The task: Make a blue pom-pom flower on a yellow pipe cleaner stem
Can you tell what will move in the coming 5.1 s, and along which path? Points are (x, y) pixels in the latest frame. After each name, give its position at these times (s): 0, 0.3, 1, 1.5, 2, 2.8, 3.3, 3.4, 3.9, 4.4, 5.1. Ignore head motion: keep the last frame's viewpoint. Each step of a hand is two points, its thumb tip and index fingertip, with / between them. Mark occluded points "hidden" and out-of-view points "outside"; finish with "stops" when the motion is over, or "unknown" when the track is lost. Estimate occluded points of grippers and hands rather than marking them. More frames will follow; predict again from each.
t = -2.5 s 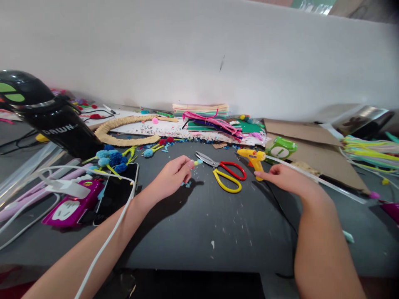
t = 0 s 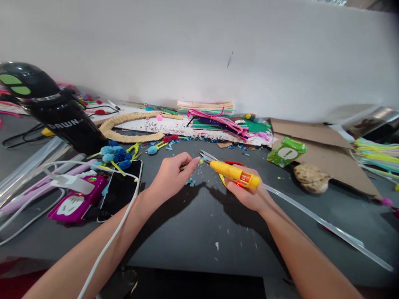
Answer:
yellow hot glue gun: (237, 175) (237, 175) (238, 175) (259, 159) (255, 160) stops
small light blue pipe cleaner snippet: hidden hidden hidden hidden hidden hidden (203, 184) (206, 191) (207, 193) (207, 184) (209, 172)
left hand: (199, 161)/(190, 173) (199, 160)/(190, 173) (198, 159)/(189, 173) (197, 157)/(189, 173) (195, 155)/(188, 171) (193, 154)/(187, 169) (195, 155)/(188, 170) (195, 154)/(188, 170) (196, 156)/(189, 171) (197, 156)/(190, 172) (206, 162)/(205, 170)
right hand: (228, 182)/(231, 186) (228, 182)/(229, 185) (229, 182)/(226, 182) (247, 162)/(248, 161) (260, 174)/(270, 175) (197, 186)/(196, 186) (205, 185)/(207, 187) (208, 187)/(217, 193) (210, 194)/(206, 190) (218, 177)/(211, 171) (212, 173)/(210, 173)

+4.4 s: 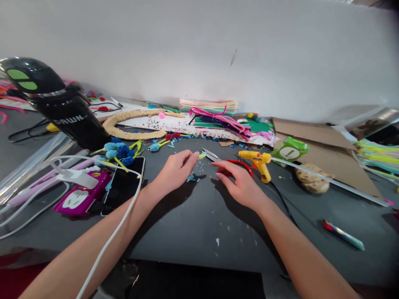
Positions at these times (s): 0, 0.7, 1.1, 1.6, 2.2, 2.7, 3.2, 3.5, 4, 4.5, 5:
yellow pipe cleaner stem with blue tip: (201, 156) (208, 157) (211, 161) (211, 161) (211, 163) (212, 163) (212, 165) (212, 166) (214, 167) stops
small light blue pipe cleaner snippet: (209, 182) (211, 169) (210, 168) (211, 166) (215, 167) hidden hidden hidden hidden hidden hidden
left hand: (199, 154)/(191, 169) (208, 159)/(206, 168) (212, 164)/(209, 171) (211, 164)/(208, 175) (210, 163)/(207, 174) (211, 164)/(207, 176) (211, 166)/(206, 179) (212, 166)/(205, 180) (213, 167)/(205, 181) (215, 171)/(205, 184) (214, 170)/(204, 184)
right hand: (220, 175)/(213, 169) (214, 171)/(211, 171) (213, 170)/(213, 172) (212, 170)/(212, 173) (219, 170)/(217, 172) (222, 166)/(221, 168) (221, 166)/(221, 168) (221, 165)/(221, 168) (224, 168)/(222, 158) (222, 171)/(218, 168) (225, 172)/(220, 165)

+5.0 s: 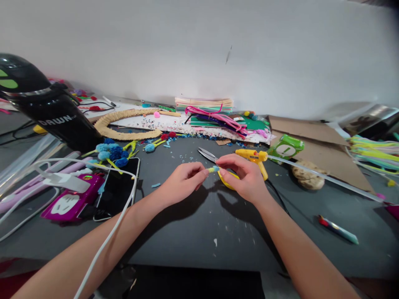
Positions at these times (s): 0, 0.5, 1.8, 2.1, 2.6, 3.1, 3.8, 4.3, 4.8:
yellow hot glue gun: (255, 158) (255, 158) (255, 158) (253, 158) (254, 151) (236, 164) stops
yellow pipe cleaner stem with blue tip: (211, 169) (211, 170) (198, 155) (198, 157) stops
left hand: (211, 170)/(201, 184) (210, 171)/(201, 185) (196, 159)/(195, 166) (195, 161)/(193, 169) (195, 160)/(189, 170) stops
right hand: (222, 171)/(217, 165) (221, 173)/(217, 170) (242, 195)/(257, 202) (256, 173)/(269, 176) (245, 159)/(240, 158) (229, 173)/(225, 174) stops

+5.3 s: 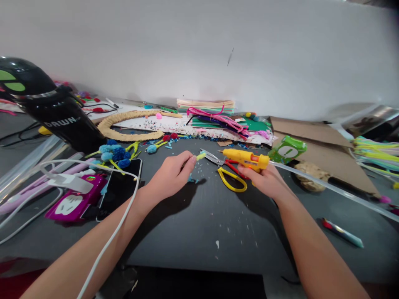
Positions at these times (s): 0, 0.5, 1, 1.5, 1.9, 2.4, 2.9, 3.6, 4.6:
yellow hot glue gun: (247, 159) (256, 157) stops
yellow pipe cleaner stem with blue tip: (200, 157) (198, 155) (196, 154) (196, 154) (200, 154) (206, 159) (207, 162) (208, 163) (210, 168)
left hand: (197, 160)/(191, 169) (195, 159)/(190, 168) (193, 158)/(189, 165) (193, 158)/(189, 166) (197, 158)/(194, 168) (206, 163)/(203, 174) (208, 164)/(203, 178) (210, 167)/(204, 178) (213, 172)/(203, 183)
right hand: (239, 167)/(234, 163) (248, 164)/(253, 166) (264, 191)/(278, 195) (198, 184)/(197, 185) (214, 172)/(212, 169) (209, 174)/(207, 174) (210, 173)/(208, 173) (208, 172)/(210, 174) (220, 168)/(218, 170)

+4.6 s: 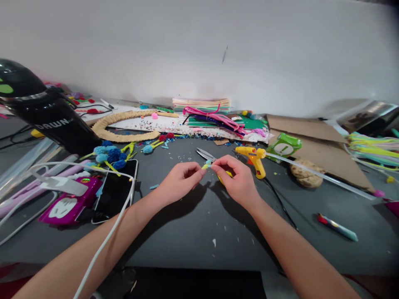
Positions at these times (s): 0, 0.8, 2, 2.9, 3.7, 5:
left hand: (208, 171)/(199, 183) (207, 173)/(200, 183) (202, 172)/(201, 174) (201, 174)/(201, 179) stops
right hand: (215, 167)/(214, 169) (215, 166)/(214, 167) (219, 174)/(213, 165) (212, 173)/(210, 171) (216, 173)/(213, 172) (220, 174)/(214, 170)

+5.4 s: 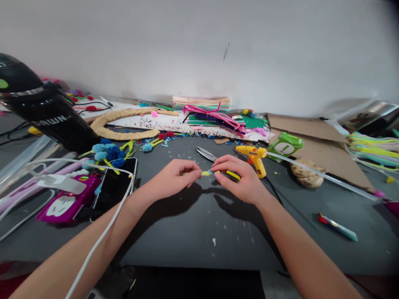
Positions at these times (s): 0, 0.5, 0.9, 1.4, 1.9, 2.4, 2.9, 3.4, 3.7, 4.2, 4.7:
yellow pipe cleaner stem with blue tip: (205, 174) (206, 172) (205, 169) (204, 167) (205, 166) (205, 167) (204, 170) (205, 172) (204, 171) (199, 162) (197, 161)
left hand: (203, 173)/(199, 181) (203, 172)/(200, 178) (202, 169)/(201, 173) (200, 170)/(201, 170) (199, 169)/(200, 170) (201, 168)/(201, 170) (201, 170)/(196, 181) (203, 169)/(192, 185) (201, 166)/(193, 180) (199, 166)/(196, 170) (195, 165)/(195, 167)
right hand: (218, 176)/(211, 174) (225, 163)/(225, 163) (223, 164)/(223, 168) (219, 171)/(213, 163) (217, 174)/(210, 167) (219, 171)/(213, 160) (216, 176)/(212, 163) (213, 179)/(210, 168) (218, 176)/(217, 164) (256, 173)/(273, 179) (243, 156)/(238, 154)

